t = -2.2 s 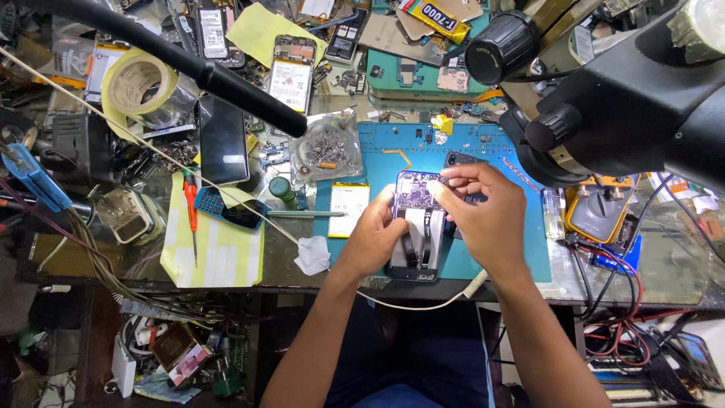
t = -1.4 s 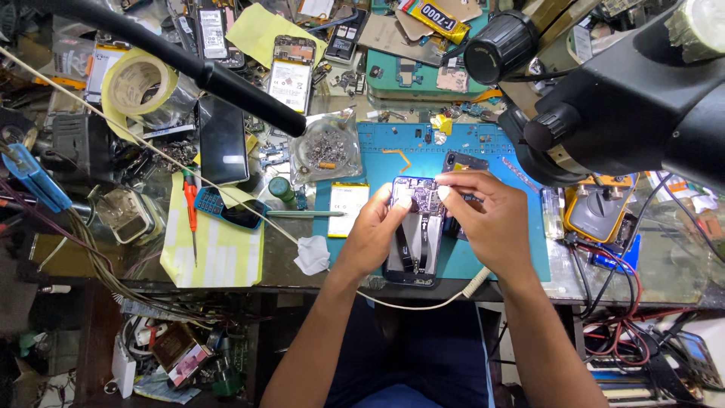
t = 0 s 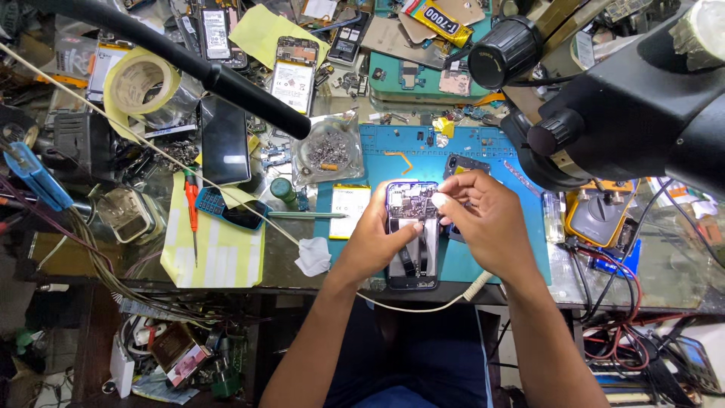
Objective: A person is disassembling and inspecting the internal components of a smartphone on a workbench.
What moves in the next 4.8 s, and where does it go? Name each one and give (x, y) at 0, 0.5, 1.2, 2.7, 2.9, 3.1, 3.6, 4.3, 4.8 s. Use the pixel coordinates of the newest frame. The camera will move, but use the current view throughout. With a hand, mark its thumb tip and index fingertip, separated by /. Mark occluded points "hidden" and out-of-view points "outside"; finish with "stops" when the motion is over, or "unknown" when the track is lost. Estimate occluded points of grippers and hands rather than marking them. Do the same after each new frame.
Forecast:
left hand: (419, 228)/(410, 184) (424, 233)/(410, 181) (426, 237)/(407, 178) (419, 234)/(401, 175) (418, 233)/(401, 174) (417, 237)/(402, 175) (415, 234)/(399, 172) (418, 222)/(407, 180) (398, 204)/(396, 173)
right hand: (441, 200)/(442, 189) (440, 201)/(436, 189) (424, 220)/(427, 191) (420, 218)/(413, 204) (418, 219)/(411, 203) (417, 223)/(404, 206) (418, 221)/(402, 208) (436, 209)/(438, 163) (469, 223)/(481, 203)

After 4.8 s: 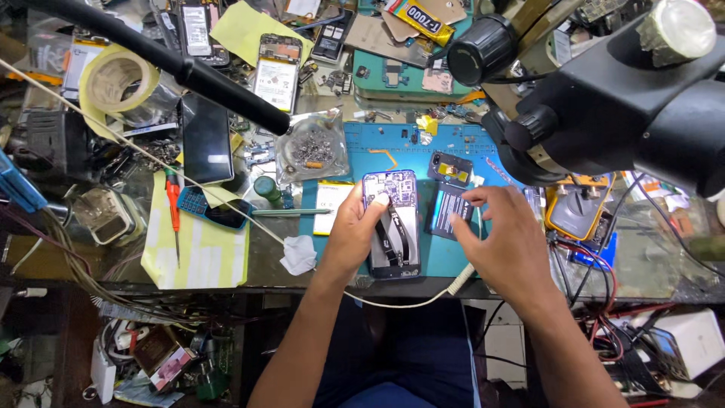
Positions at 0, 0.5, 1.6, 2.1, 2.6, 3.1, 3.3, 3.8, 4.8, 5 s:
black phone battery with blue label: (452, 215) (452, 214) (474, 220) (484, 216) (465, 199) (411, 213) (466, 215) hidden hidden hidden
left hand: (383, 199)/(381, 169) (380, 193)/(379, 165) (408, 231)/(383, 175) (414, 231)/(387, 175) (417, 244)/(386, 176) (416, 248)/(383, 168) (417, 252)/(381, 168) (410, 251)/(371, 156) (366, 184)/(379, 163) (366, 183)/(381, 164)
right hand: (454, 217)/(464, 198) (425, 222)/(477, 194) (489, 204)/(485, 205) (496, 194)/(481, 198) (508, 191)/(477, 195) (436, 198)/(433, 173) (480, 184)/(461, 174) (409, 244)/(400, 234) (396, 235)/(399, 229) (397, 235)/(398, 229)

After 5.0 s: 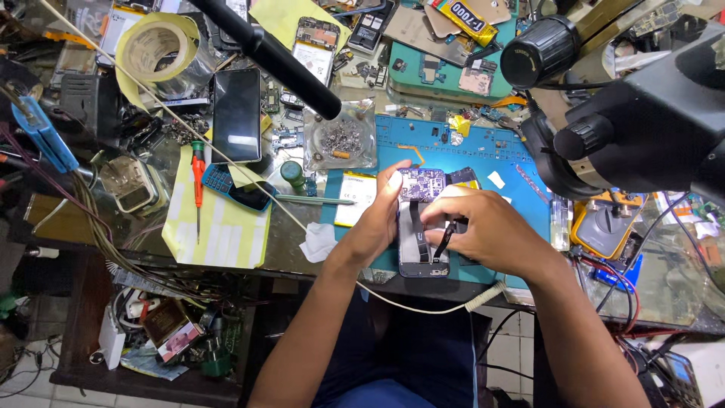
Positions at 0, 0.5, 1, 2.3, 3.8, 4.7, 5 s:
black phone battery with blue label: hidden (492, 230) (492, 230) (492, 212) (423, 250) (419, 251) (417, 252)
left hand: (394, 179)/(408, 161) (396, 183)/(406, 163) (398, 194)/(404, 161) (432, 254)/(397, 151) (440, 219)/(430, 188) (434, 218)/(427, 186) (432, 215)/(426, 186)
right hand: (421, 235)/(422, 229) (468, 199)/(471, 185) (467, 186)/(484, 184) (512, 209)/(535, 189) (444, 227)/(454, 199) (443, 215)/(444, 209) (440, 216)/(442, 213)

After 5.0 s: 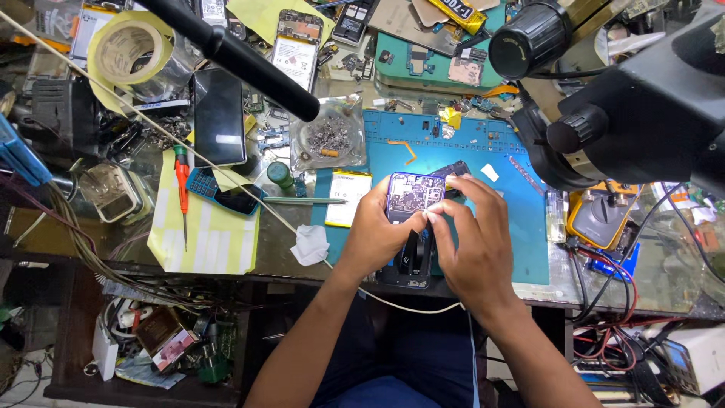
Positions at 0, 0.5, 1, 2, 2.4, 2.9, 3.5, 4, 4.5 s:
right hand: (434, 211)/(437, 209) (462, 206)/(462, 205) (460, 227)/(459, 198) (438, 220)/(445, 199) (436, 222)/(443, 199) (438, 217)/(440, 202) stops

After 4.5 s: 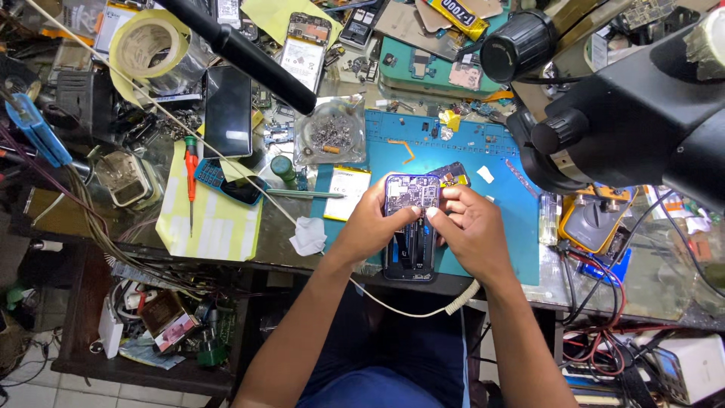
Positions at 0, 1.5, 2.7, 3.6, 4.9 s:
left hand: (418, 210)/(409, 175) (415, 216)/(411, 178) (425, 199)/(419, 190) stops

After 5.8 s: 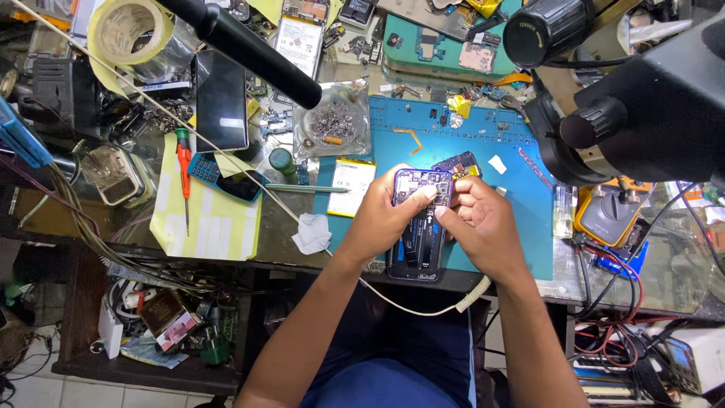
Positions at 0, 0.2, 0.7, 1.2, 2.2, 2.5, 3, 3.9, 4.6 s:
left hand: (432, 189)/(431, 179) (431, 190)/(430, 178) (431, 190)/(430, 177) (432, 190)/(431, 177) (431, 191)/(427, 176) (431, 190)/(429, 175) (429, 189)/(430, 177) (429, 187)/(428, 177) (420, 192)/(425, 165)
right hand: (439, 208)/(440, 195) (438, 208)/(441, 193) (436, 210)/(441, 194) (437, 209)/(441, 194) (436, 207)/(440, 192) (435, 208)/(439, 193) (436, 208)/(441, 193) (436, 204)/(439, 192) (433, 182)/(442, 185)

